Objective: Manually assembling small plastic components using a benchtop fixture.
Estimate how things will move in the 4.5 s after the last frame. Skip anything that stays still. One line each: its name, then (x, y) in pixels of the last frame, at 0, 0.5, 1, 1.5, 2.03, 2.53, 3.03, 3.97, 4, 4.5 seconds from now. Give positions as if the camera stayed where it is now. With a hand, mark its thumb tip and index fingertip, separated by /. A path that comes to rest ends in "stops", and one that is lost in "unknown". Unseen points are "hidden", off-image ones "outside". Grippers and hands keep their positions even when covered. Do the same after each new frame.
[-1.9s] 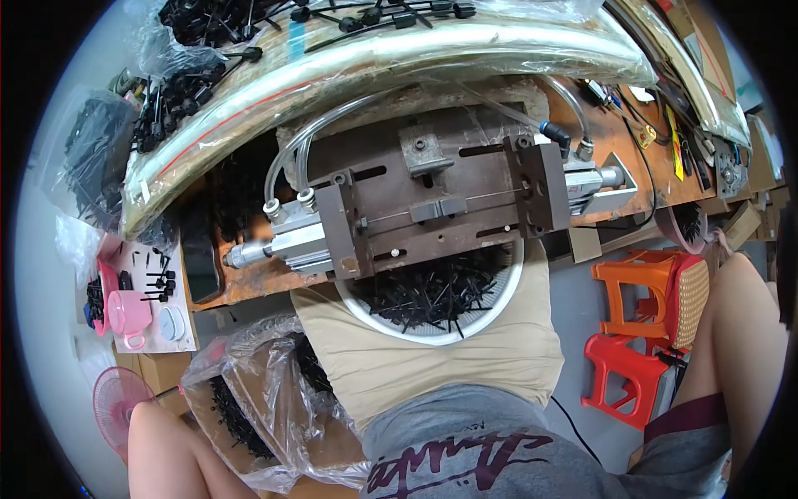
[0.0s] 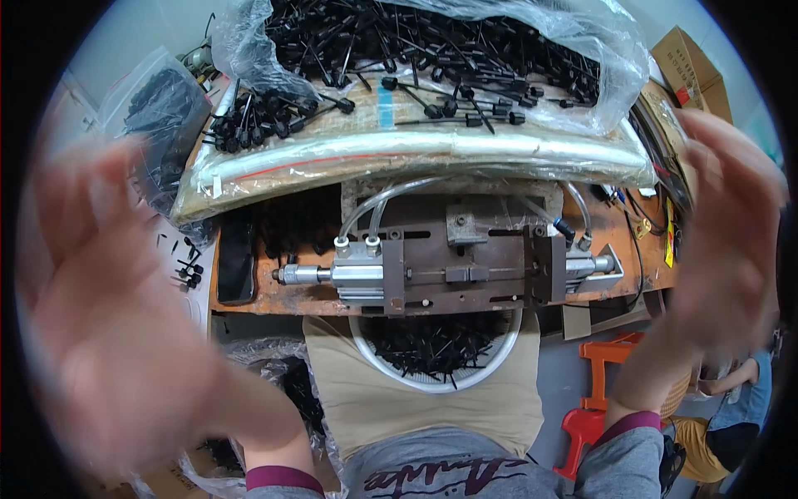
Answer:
black plastic stem with knob: (449, 121) (473, 121) (448, 138) (461, 270) (467, 264) (466, 269) hidden hidden hidden hidden
black plastic stem with knob: (499, 119) (502, 119) (523, 128) (606, 121) (554, 220) (519, 275) (466, 265) hidden hidden hidden
black plastic stem with knob: (451, 101) (451, 101) (451, 101) (451, 101) (451, 101) (451, 101) (453, 102) (478, 263) (474, 265) (466, 262)
right hand: (767, 252)/(745, 147) (507, 125)/(500, 112) (542, 126)/(536, 110) (608, 139)/(607, 128) (546, 272)/(559, 229) (511, 325)/(515, 301) (481, 334)/(474, 317) (492, 110)/(492, 94) (495, 112)/(492, 96) (517, 108)/(528, 106)

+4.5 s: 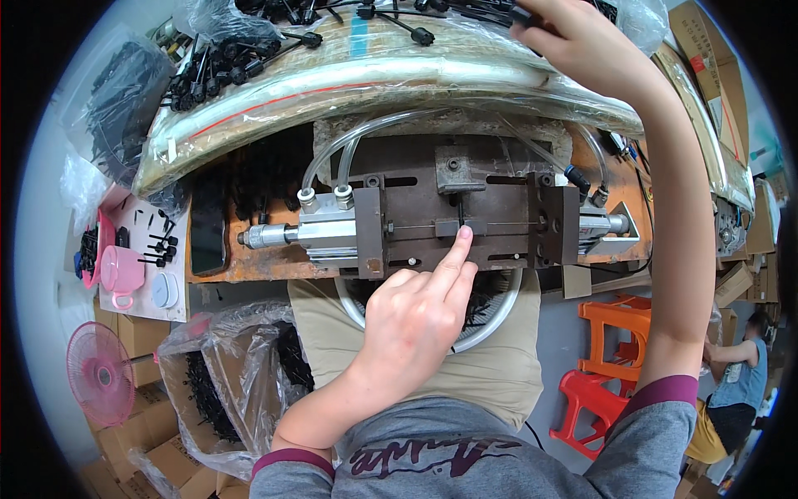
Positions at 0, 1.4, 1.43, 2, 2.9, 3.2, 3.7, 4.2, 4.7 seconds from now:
black plastic stem with knob: hidden (503, 309) (503, 310) (501, 318) (461, 215) (458, 218) hidden hidden hidden
black plastic stem with knob: hidden (533, 274) (533, 274) (535, 286) (525, 297) (529, 297) (505, 292) (492, 305) (465, 259)
black plastic stem with knob: hidden (559, 280) (560, 281) (561, 297) (561, 300) (549, 305) (543, 290) (541, 293) hidden
left hand: (459, 292)/(463, 272) (471, 383)/(485, 356) (470, 384)/(484, 357) (468, 387)/(477, 361) (457, 291)/(459, 266) (462, 298)/(465, 273) (475, 365)/(490, 343) (459, 363)/(468, 347) (441, 340)/(455, 326)
right hand: (522, 34)/(535, 36) (522, 268)/(491, 279) (522, 269)/(492, 281) (514, 284)/(493, 295) (525, 290)/(507, 284) (519, 293)/(517, 297) (518, 280)/(497, 271) (518, 298)/(504, 293) (559, 282)/(521, 268)

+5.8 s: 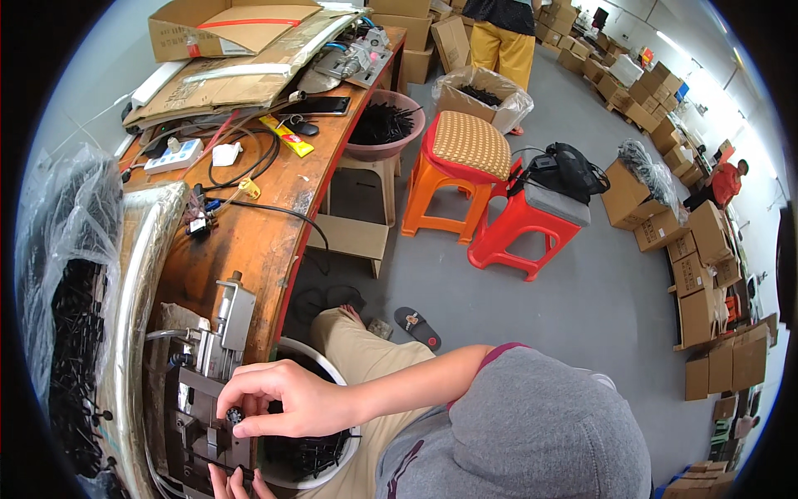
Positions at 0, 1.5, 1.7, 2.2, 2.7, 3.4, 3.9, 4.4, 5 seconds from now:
black plastic stem with knob: (224, 467) (209, 430) (210, 430) (209, 442) (229, 481) (253, 488) (270, 494) (281, 487) hidden
black plastic stem with knob: (237, 415) (248, 425) (250, 430) (253, 439) (296, 484) (287, 480) (282, 475) (238, 437) (210, 429)
left hand: (250, 472)/(235, 471) (263, 454)/(243, 450) (262, 453)/(244, 450) (251, 457)/(232, 449) (214, 483)/(229, 471) (229, 481)/(245, 471) (240, 477)/(252, 468) (264, 476)/(256, 468) (281, 481)/(264, 480)
right hand: (243, 432)/(230, 417) (289, 451)/(261, 449) (291, 455)/(266, 452) (296, 464)/(269, 457) (328, 498)/(303, 492) outside/(306, 491) (326, 494)/(296, 488) (280, 455)/(256, 452) (268, 446)/(251, 444)

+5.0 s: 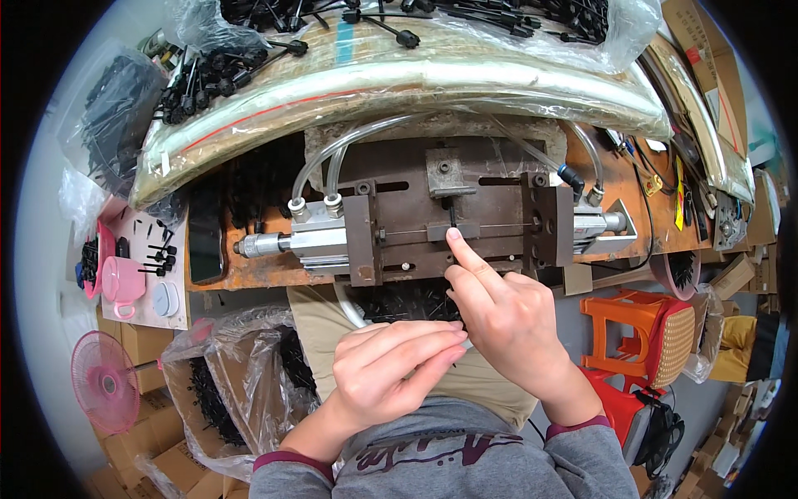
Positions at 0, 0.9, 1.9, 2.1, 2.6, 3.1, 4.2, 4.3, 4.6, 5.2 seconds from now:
black plastic stem with knob: hidden hidden (545, 43) (588, 37) (456, 245) (486, 244) (452, 219) (451, 219) (454, 242) hidden
black plastic stem with knob: hidden hidden (550, 43) (594, 38) (464, 248) (486, 253) (529, 243) (526, 243) (503, 257) (474, 245)
black plastic stem with knob: hidden hidden (554, 45) (596, 41) (472, 253) (499, 260) (530, 274) (527, 274) (507, 284) (557, 272)
left hand: (455, 348)/(456, 332) (428, 352)/(428, 344) (441, 355)/(445, 349) (463, 356)/(470, 348) (485, 305)/(485, 274) (474, 325)/(483, 300) (455, 295)/(455, 271) (455, 296)/(454, 272) (475, 317)/(482, 289) (462, 329)/(471, 302)
right hand: (468, 303)/(464, 281) (480, 27)/(493, 5) (562, 55)/(555, 41) (613, 49)/(595, 34) (488, 283)/(478, 250) (499, 285)/(496, 258) (537, 296)/(532, 261) (535, 296)/(530, 262) (513, 306)/(507, 272) (536, 284)/(524, 270)

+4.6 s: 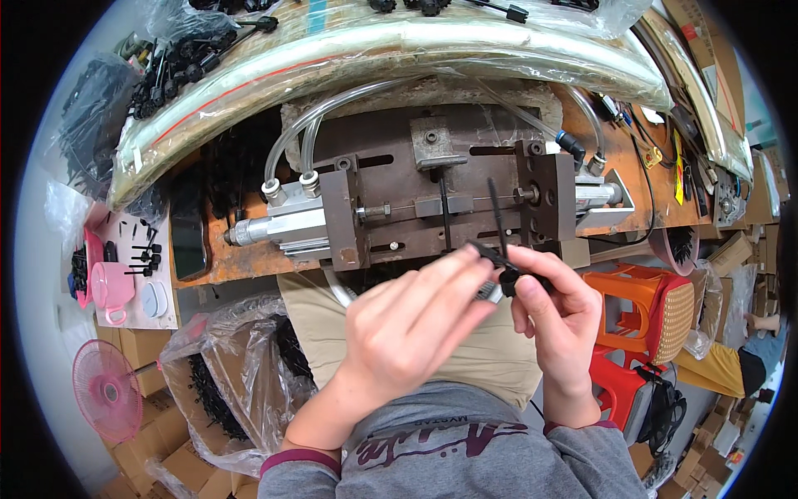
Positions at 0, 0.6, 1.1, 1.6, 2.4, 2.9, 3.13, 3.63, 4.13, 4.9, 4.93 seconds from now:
black plastic stem with knob: (500, 232) (468, 220) (501, 304) (505, 303) (503, 306) (501, 310) (501, 310) (453, 227) (442, 188) hidden hidden
black plastic stem with knob: (505, 262) (559, 248) (577, 251) (585, 247) (574, 250) (575, 272) (578, 273) (579, 262) (573, 276) (509, 278) (504, 278)
left hand: (472, 298)/(478, 268) (459, 311)/(467, 283) (464, 377)/(477, 351) (460, 379)/(473, 361) (460, 375)/(473, 357) (461, 378)/(471, 359) (461, 377)/(470, 358) (446, 315)/(453, 290) (445, 271)/(445, 249) (469, 349)/(489, 323) (467, 346)/(486, 320)
right hand: (513, 286)/(505, 249) (538, 261)/(524, 246) (518, 262)/(489, 260) (536, 248)/(513, 256) (526, 260)/(502, 265) (513, 278)/(498, 278) (514, 278)/(499, 274) (554, 249)/(514, 244) (581, 275)/(527, 290) (502, 276)/(490, 266) (506, 267)/(490, 249)

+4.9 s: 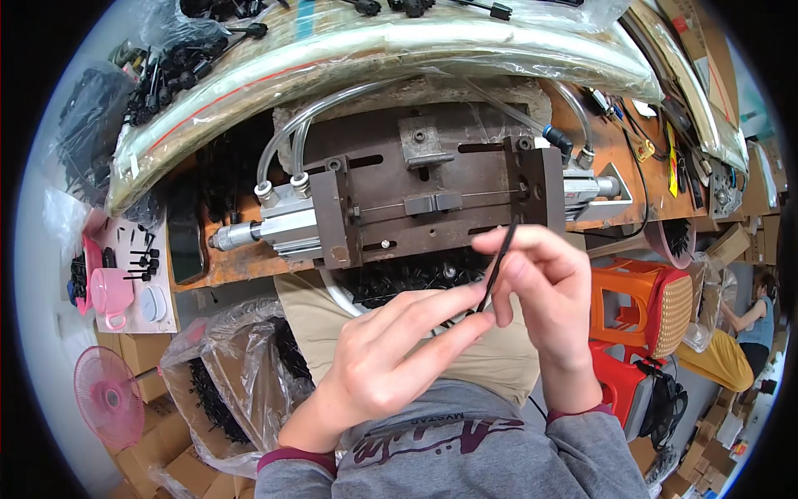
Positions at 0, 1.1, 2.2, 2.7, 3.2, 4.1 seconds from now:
black plastic stem with knob: (495, 272) (436, 186) hidden hidden hidden hidden
black plastic stem with knob: (485, 7) (506, 44) (433, 185) hidden hidden hidden
clear plastic bag of small dark parts: (90, 130) (90, 130) (90, 130) (90, 130) (90, 130) (99, 145)
left hand: (461, 342)/(478, 315) (440, 272)/(443, 248) (457, 374)/(447, 320) (457, 361)/(441, 321) (323, 325)/(281, 291) (72, 98)/(60, 116)
right hand: (496, 261)/(479, 244) (532, 109)/(513, 63) (451, 273)/(443, 251) outside outside (511, 219)/(517, 193)

